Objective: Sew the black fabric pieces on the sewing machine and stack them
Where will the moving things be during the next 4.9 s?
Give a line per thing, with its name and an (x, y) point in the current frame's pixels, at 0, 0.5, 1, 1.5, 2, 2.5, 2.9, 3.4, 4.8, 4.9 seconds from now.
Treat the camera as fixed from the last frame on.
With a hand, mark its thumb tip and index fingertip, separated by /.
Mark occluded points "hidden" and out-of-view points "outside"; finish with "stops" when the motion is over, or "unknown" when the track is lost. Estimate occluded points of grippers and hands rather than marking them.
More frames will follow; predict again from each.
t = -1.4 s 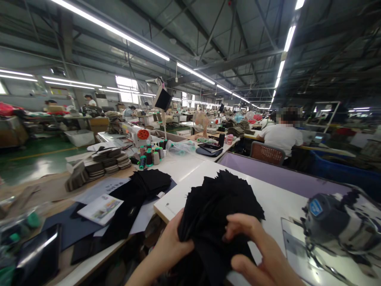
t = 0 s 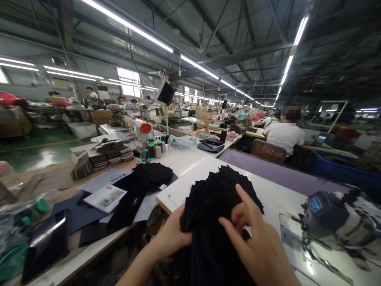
stack of black fabric pieces: (213, 221) (210, 229) (210, 225) (211, 229) (212, 228) (209, 226) stops
left hand: (201, 237)/(203, 206) (200, 237)/(204, 207) (198, 235)/(205, 207) (207, 239)/(212, 208) (208, 239)/(211, 209) (203, 230)/(207, 207) (203, 233)/(209, 209) (198, 230)/(205, 208) (199, 227)/(206, 206) (199, 227)/(205, 206)
right hand: (228, 219)/(233, 191) (220, 251)/(218, 232) (221, 235)/(213, 236) (219, 227)/(212, 208) (224, 231)/(215, 222) (220, 236)/(213, 220) (220, 233)/(213, 217) (217, 243)/(212, 237) (215, 231)/(211, 225) (216, 231)/(213, 228)

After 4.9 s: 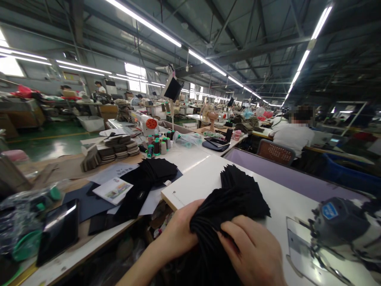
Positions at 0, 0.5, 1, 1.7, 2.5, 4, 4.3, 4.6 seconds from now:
stack of black fabric pieces: (215, 226) (214, 231) (214, 228) (210, 220) (213, 226) (211, 232) (214, 228) (212, 232)
left hand: (205, 225)/(212, 204) (205, 227)/(212, 206) (207, 225)/(210, 202) (206, 221)/(207, 202) stops
right hand: (225, 231)/(221, 227) (230, 224)/(229, 210) (229, 230)/(222, 226) (222, 224)/(215, 215) (240, 225)/(234, 216) (231, 229)/(221, 226) (235, 224)/(237, 201) (231, 222)/(231, 204)

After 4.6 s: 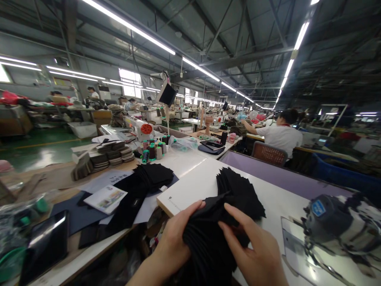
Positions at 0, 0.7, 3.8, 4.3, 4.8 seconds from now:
stack of black fabric pieces: (210, 237) (198, 211) (198, 189) stops
stack of black fabric pieces: (154, 174) (154, 174) hidden (161, 172) (173, 171)
left hand: (199, 230)/(200, 205) (188, 205)/(193, 206) unknown
right hand: (226, 225)/(225, 207) (242, 200)/(246, 192) unknown

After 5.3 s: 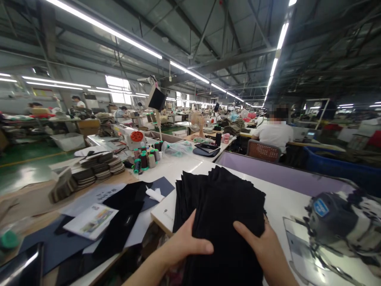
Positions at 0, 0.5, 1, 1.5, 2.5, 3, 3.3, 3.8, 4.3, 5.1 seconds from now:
stack of black fabric pieces: (229, 226) (242, 218) (245, 224) (248, 233) (245, 231) (249, 236) (245, 234) (247, 234) stops
left hand: (217, 248)/(216, 209) (226, 249)/(229, 221) (229, 251)/(231, 226) (233, 252)/(233, 220) (231, 252)/(230, 217) (230, 253)/(232, 219) (227, 250)/(230, 216) (232, 254)/(233, 217) (237, 261)/(238, 224) (234, 254)/(235, 214)
right hand: (235, 220)/(242, 205) (260, 239)/(263, 229) (272, 255)/(266, 255) (264, 242)/(266, 222) (271, 248)/(262, 229) (275, 248)/(264, 240) (267, 276)/(261, 267) (265, 250)/(259, 249) (254, 251)/(245, 241) (260, 243)/(257, 221)

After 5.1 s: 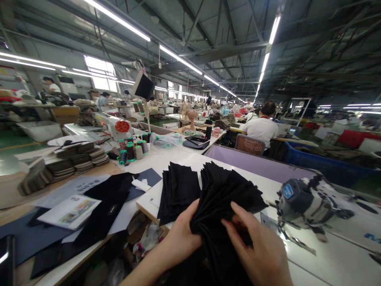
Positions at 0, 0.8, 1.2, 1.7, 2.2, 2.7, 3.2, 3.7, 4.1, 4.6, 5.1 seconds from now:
stack of black fabric pieces: (224, 216) (221, 218) (221, 219) (221, 220) (221, 225) (220, 229) (219, 228) (219, 231) (220, 235) (222, 243) (209, 235)
left hand: (210, 233)/(214, 200) (206, 232)/(211, 201) (205, 230)/(210, 198) (204, 227)/(207, 197) (201, 232)/(208, 199) (199, 233)/(206, 197) (203, 231)/(206, 197) (198, 231)/(202, 195) (192, 235)/(204, 197) (198, 240)/(208, 201) (196, 243)/(196, 218)
right hand: (231, 221)/(231, 204) (244, 217)/(258, 196) (241, 216)/(260, 199) (260, 236)/(244, 228) (249, 215)/(248, 205) (242, 219)/(248, 201) (237, 234)/(234, 231) (243, 220)/(242, 206) (255, 248)/(238, 239) (237, 229)/(235, 225) (233, 236)/(229, 221)

